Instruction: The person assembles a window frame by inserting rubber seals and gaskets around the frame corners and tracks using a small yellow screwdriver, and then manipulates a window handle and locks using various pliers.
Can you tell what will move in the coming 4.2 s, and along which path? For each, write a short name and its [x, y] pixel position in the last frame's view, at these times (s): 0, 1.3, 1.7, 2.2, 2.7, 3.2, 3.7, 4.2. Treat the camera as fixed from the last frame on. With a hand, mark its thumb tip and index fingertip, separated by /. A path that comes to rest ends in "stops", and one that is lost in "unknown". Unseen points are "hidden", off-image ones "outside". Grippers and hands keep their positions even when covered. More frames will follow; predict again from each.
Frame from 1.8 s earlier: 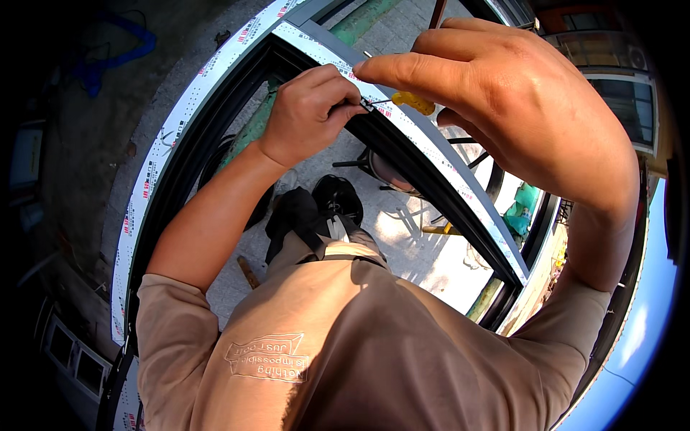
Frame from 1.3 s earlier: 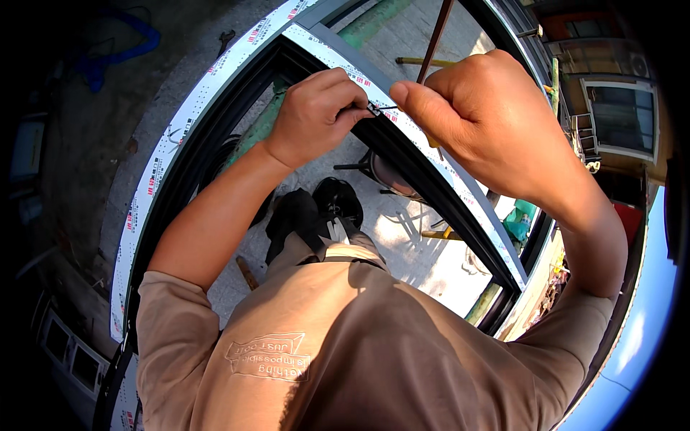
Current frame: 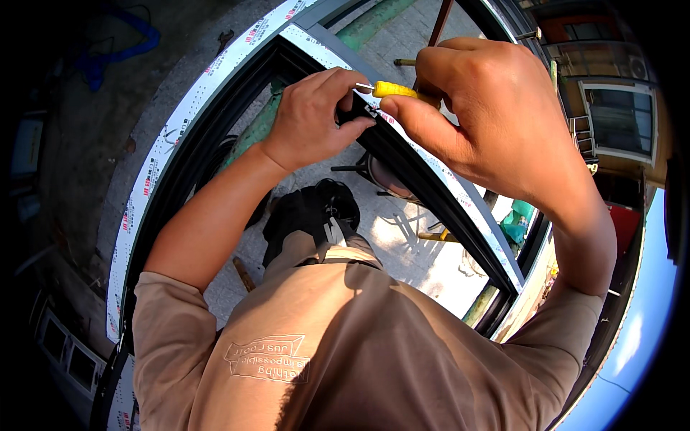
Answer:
small yellow-handled screwdriver: [395, 92] [579, 139] [568, 301] [497, 360] [482, 350] [483, 346] [468, 361] [461, 373]
left hand: [366, 122]/[364, 92] [302, 98]/[320, 86] [475, 177]/[481, 180] [451, 233]/[488, 222] [446, 217]/[485, 202] [463, 232]/[487, 206] [477, 200]/[469, 192] [416, 149]/[416, 139]
right hand: [404, 101]/[449, 98] [567, 143]/[567, 132] [566, 290]/[564, 290] [500, 353]/[496, 359] [484, 347]/[476, 351] [484, 344]/[477, 348] [473, 354]/[467, 362] [465, 367]/[457, 372]

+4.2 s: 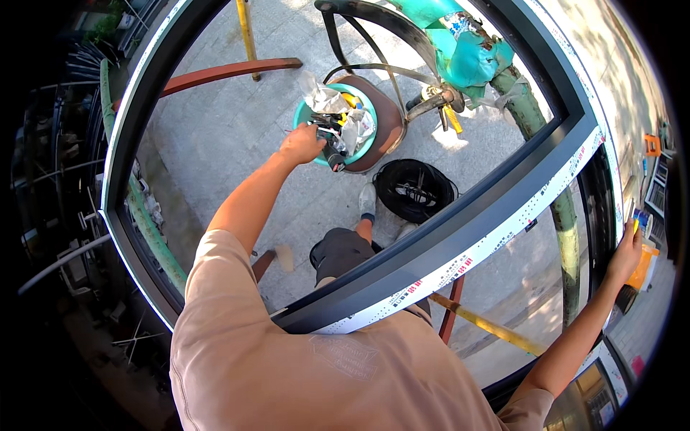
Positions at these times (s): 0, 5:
left hand: [323, 141]/[314, 131] [305, 104]/[292, 88]

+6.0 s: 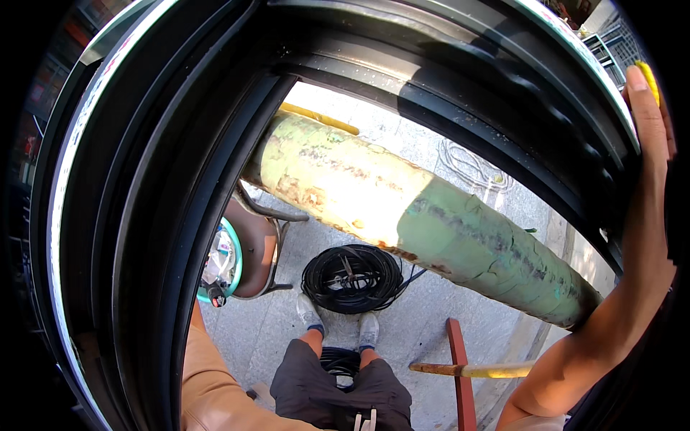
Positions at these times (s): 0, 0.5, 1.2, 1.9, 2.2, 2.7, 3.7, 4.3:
small yellow-handled screwdriver: hidden [647, 95] [635, 90] [633, 88] [636, 77] [622, 87] [599, 101] [593, 96]
small black corner piece: hidden hidden hidden hidden hidden hidden [447, 286] [394, 296]
clear plastic parts bag: hidden hidden hidden hidden [199, 250] [186, 248] [170, 249] [170, 249]
left hand: [187, 243]/[188, 242] [188, 245]/[186, 246] [197, 243]/[194, 245] [195, 241]/[192, 242] [191, 244]/[190, 247] [207, 252]/[203, 251] [448, 295]/[447, 281] [378, 282]/[378, 285]
right hand: [640, 135]/[635, 100] [635, 83]/[622, 106] [625, 85]/[625, 123] [611, 87]/[627, 126] [623, 85]/[625, 116] [618, 82]/[617, 105] [586, 93]/[592, 111] [584, 92]/[588, 101]

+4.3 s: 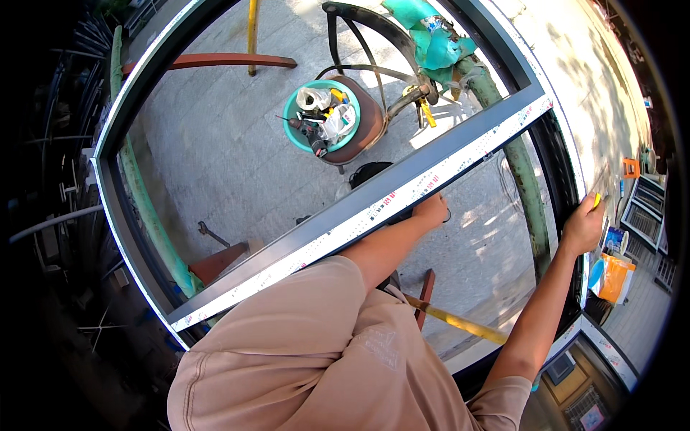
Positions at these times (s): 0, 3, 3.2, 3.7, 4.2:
small yellow-handled screwdriver: [596, 200] hidden [609, 231] hidden hidden
left hand: [445, 201]/[440, 204] [302, 149]/[301, 155] [322, 181]/[321, 184] [333, 215]/[328, 214] [337, 223]/[331, 218]

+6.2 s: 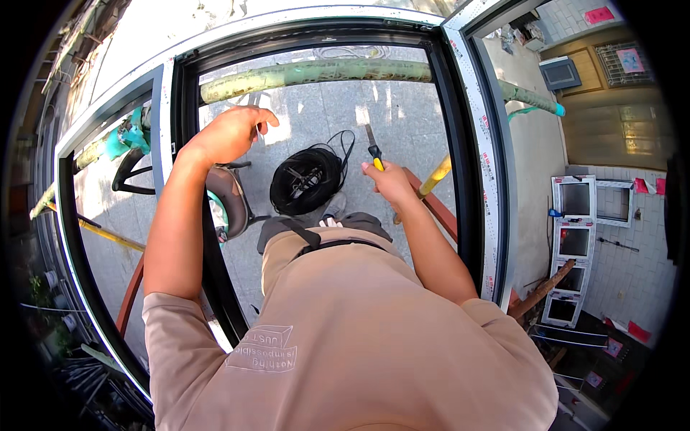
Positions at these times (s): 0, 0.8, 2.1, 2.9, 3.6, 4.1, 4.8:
chisel-like tool with black and yellow handle: [374, 151] [392, 152] [540, 189] hidden hidden hidden hidden
small black corner piece: [259, 127] [326, 14] hidden hidden hidden hidden hidden
left hand: [250, 132]/[275, 125] [328, 3]/[332, 7] unknown
right hand: [363, 165]/[367, 175] [384, 166]/[386, 176] [499, 206]/[517, 193] unknown

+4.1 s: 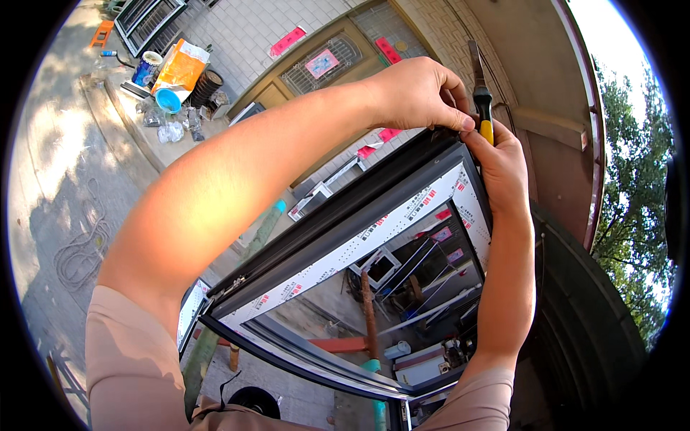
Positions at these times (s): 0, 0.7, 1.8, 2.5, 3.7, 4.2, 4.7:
left hand: [469, 129]/[458, 119] [470, 129]/[460, 120] [472, 125]/[468, 124] [469, 116]/[464, 120] [413, 171]/[415, 187] [406, 164]/[413, 186] unknown

